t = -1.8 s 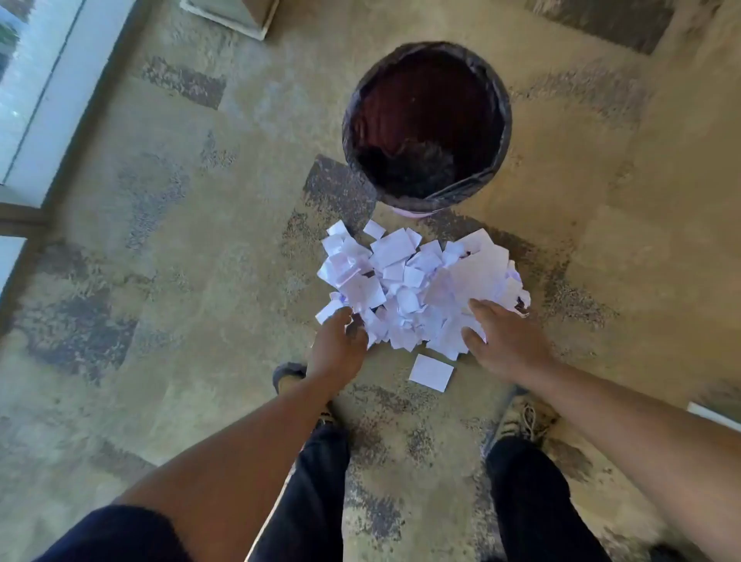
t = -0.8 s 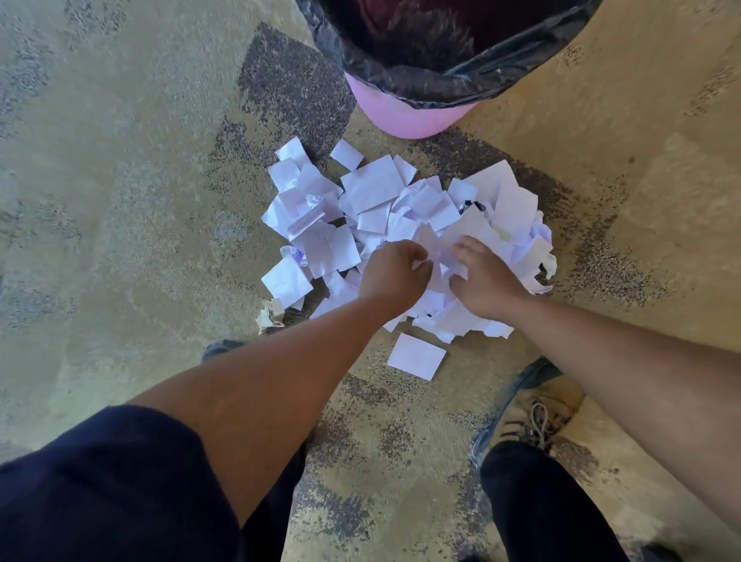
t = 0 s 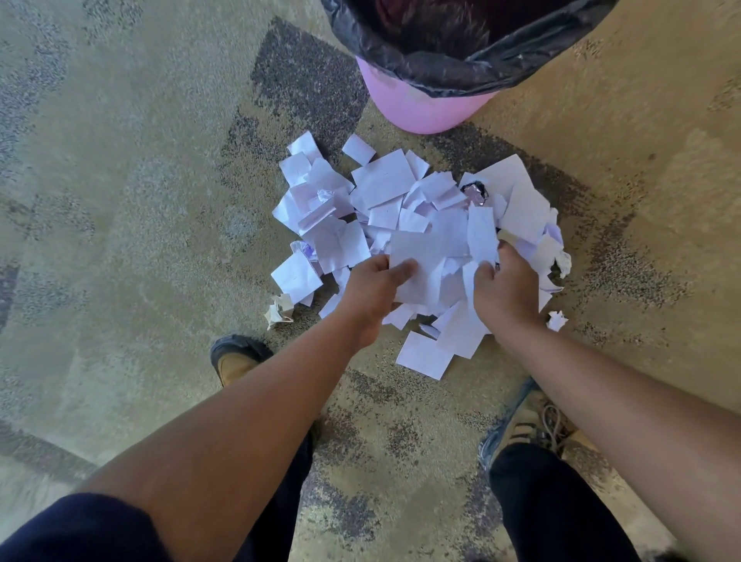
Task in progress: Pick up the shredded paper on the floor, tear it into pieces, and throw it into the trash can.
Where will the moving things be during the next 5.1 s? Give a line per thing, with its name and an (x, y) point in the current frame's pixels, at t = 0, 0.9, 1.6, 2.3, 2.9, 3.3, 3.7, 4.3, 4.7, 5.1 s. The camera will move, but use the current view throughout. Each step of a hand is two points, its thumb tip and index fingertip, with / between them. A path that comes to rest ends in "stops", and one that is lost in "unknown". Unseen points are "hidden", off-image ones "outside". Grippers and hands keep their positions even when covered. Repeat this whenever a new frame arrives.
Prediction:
bunch of white paper scraps: (440, 261) (415, 205) (449, 3) (421, 21) stops
bunch of paper scraps with tan strip: hidden hidden hidden hidden hidden (384, 250) (405, 277) (324, 307) (327, 312) (370, 271)
left hand: (412, 266)/(414, 267) (377, 171)/(373, 141) outside (344, 254)/(348, 244) (329, 269)/(324, 256) (346, 260)/(336, 240) (392, 272)/(389, 272) (317, 298)/(316, 291) (307, 296)/(306, 286) (334, 251)/(330, 225)
right hand: (492, 263)/(476, 251) (471, 217)/(475, 177) outside (460, 272)/(455, 248) (450, 278)/(448, 277) (431, 262)/(431, 263) (397, 276)/(389, 268) (390, 288)/(398, 271) (387, 288)/(393, 274) (365, 243)/(357, 249)

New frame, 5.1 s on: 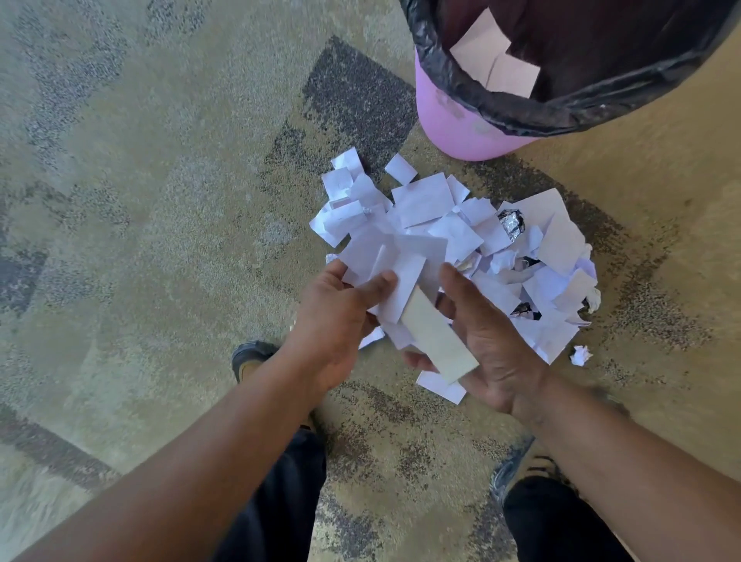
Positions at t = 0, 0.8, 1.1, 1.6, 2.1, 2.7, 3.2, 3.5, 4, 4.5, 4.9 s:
bunch of paper scraps with tan strip: (405, 290) (525, 65) (517, 61) stops
bunch of cream and white paper scraps: (333, 318) (333, 318) (333, 318) (335, 304) (335, 295) (395, 268) (377, 286) (358, 358) (484, 221) (564, 66) outside
left hand: (392, 272)/(388, 245) outside (526, 7)/outside (353, 302)/(339, 289) (340, 309)/(328, 312) (400, 285)/(390, 282) (380, 295)/(373, 298) (362, 387)/(364, 355) (509, 220)/(509, 204) (627, 67)/(610, 38) outside
right hand: (437, 270)/(412, 271) (631, 0)/(605, 8) (609, 52)/(605, 23) (460, 282)/(454, 262) (447, 293)/(448, 276) (423, 283)/(431, 255) (446, 277)/(452, 284) (461, 292)/(465, 275) (506, 260)/(518, 243) (642, 57)/(624, 50) outside

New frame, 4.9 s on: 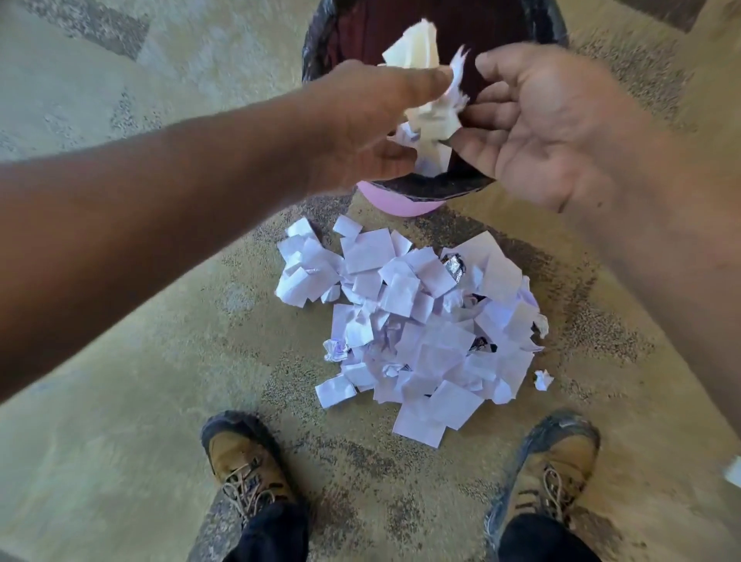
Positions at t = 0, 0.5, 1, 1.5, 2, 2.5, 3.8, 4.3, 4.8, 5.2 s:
bunch of cream and white paper scraps: (426, 99) (398, 151) (398, 151) (398, 151) (398, 151) hidden hidden hidden hidden hidden
bunch of white paper scraps: hidden hidden (386, 308) (385, 311) (380, 322) (437, 195) (422, 144) stops
bunch of white paper scraps with foil: hidden hidden hidden hidden hidden hidden (415, 283) (400, 297) (390, 305) (395, 291)
left hand: (452, 85)/(436, 106) (369, 227)/(386, 219) (386, 342)/(352, 305) (347, 339)/(340, 331) (342, 316)/(330, 303) (400, 175)/(391, 158) (378, 320)/(347, 280) (347, 306)/(352, 302) (339, 298)/(336, 289) (348, 294)/(344, 285)
right hand: (473, 77)/(461, 88) (451, 245)/(426, 237) (397, 314)/(407, 284) (403, 322)/(409, 312) (394, 346)/(392, 335) (428, 201)/(429, 161) (435, 286)/(467, 242) (447, 293)/(443, 287) (435, 305)/(432, 302) (432, 301)/(435, 286)

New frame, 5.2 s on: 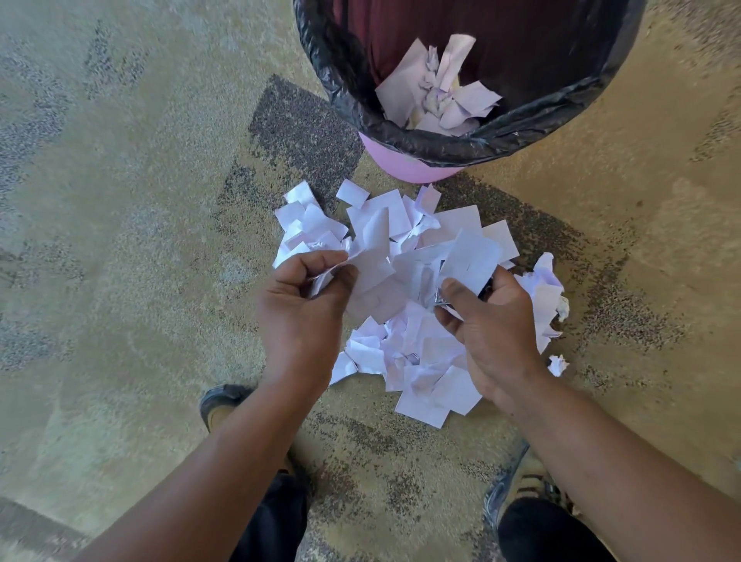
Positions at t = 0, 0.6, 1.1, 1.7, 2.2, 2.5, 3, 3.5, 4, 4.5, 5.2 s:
bunch of white paper scraps with foil: (405, 269) (461, 110) (447, 72) (439, 93) (439, 93) (439, 93) (439, 93) (439, 93) (439, 93) (439, 93) hidden
bunch of white paper scraps: hidden hidden hidden hidden hidden hidden hidden (414, 345) (410, 333) (458, 320) (465, 68)
left hand: (350, 273)/(347, 263) (398, 130)/(384, 94) (440, 31)/(437, 8) (345, 174)/(362, 128) (346, 226)/(346, 200) (378, 297)/(349, 251) (365, 298)/(366, 282) (389, 362)/(383, 335) (399, 350)/(394, 339) (403, 313)/(433, 301) (441, 70)/(462, 1)
right hand: (447, 283)/(451, 266) (467, 152)/(497, 106) (494, 28)/(493, 14) (482, 162)/(503, 68) (447, 245)/(424, 231) (429, 300)/(454, 261) (445, 300)/(438, 287) (426, 351)/(448, 316) (420, 343)/(427, 334) (446, 330)/(448, 311) (471, 74)/(478, 13)

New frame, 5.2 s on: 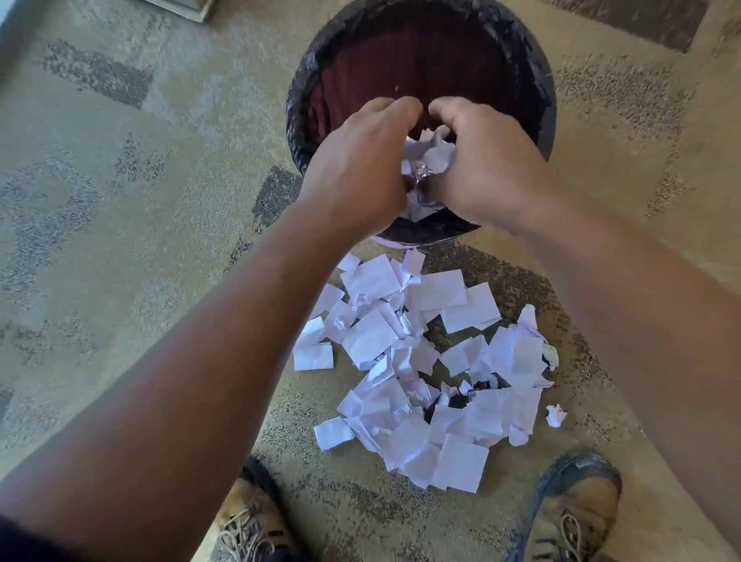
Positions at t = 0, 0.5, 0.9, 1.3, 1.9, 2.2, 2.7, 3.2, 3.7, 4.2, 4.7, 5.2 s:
bunch of white paper scraps: (425, 168) (399, 184) (399, 184) (399, 184) (399, 184) (399, 184) hidden hidden hidden hidden hidden hidden
bunch of white paper scraps: hidden hidden (374, 338) (382, 363) (389, 372) (437, 327) (416, 148) (418, 177) stops
bunch of white paper scraps: hidden hidden hidden hidden hidden hidden hidden (404, 303) (394, 308) (386, 323) (387, 362) (412, 331)
left hand: (402, 176)/(413, 129) (323, 231)/(333, 211) (342, 354)/(308, 307) (381, 391)/(370, 353) (356, 386)/(369, 370) (349, 322)/(375, 296) (386, 178)/(404, 125) (348, 296)/(336, 276) (356, 317)/(317, 304) (370, 348)/(366, 342) (366, 372)/(365, 363) (334, 357)/(340, 346)
right hand: (424, 180)/(426, 136) (450, 207)/(413, 184) (400, 376)/(416, 332) (384, 380)/(395, 366) (398, 388)/(391, 373) (440, 335)/(432, 321) (428, 187)/(443, 146) (460, 304)/(455, 291) (431, 321)/(456, 283) (405, 347)/(414, 357) (413, 362)/(409, 353) (474, 347)/(474, 335)

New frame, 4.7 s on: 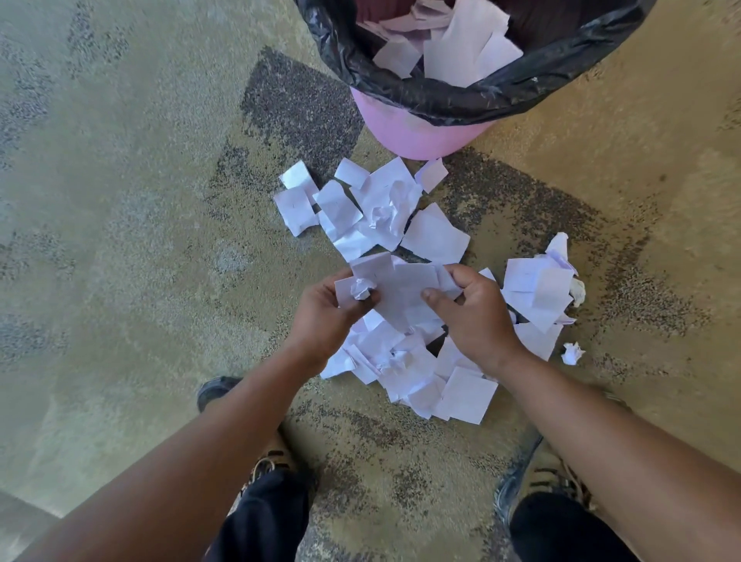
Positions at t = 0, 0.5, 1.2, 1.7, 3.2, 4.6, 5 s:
bunch of white paper scraps: (397, 290) (434, 247) (449, 18) (450, 41) stops
bunch of white paper scraps: (368, 211) (368, 211) (368, 211) (368, 211) (376, 274) (408, 303) (507, 82)
left hand: (374, 297)/(374, 287) (340, 271)/(347, 256) outside (338, 200)/(340, 173) (346, 262)/(345, 249) (396, 296)/(382, 276) (421, 102)/(433, 56)
right hand: (429, 288)/(424, 277) (521, 261)/(529, 239) outside (516, 213)/(493, 211) (415, 264)/(419, 253) (464, 285)/(438, 271) (517, 120)/(511, 77)

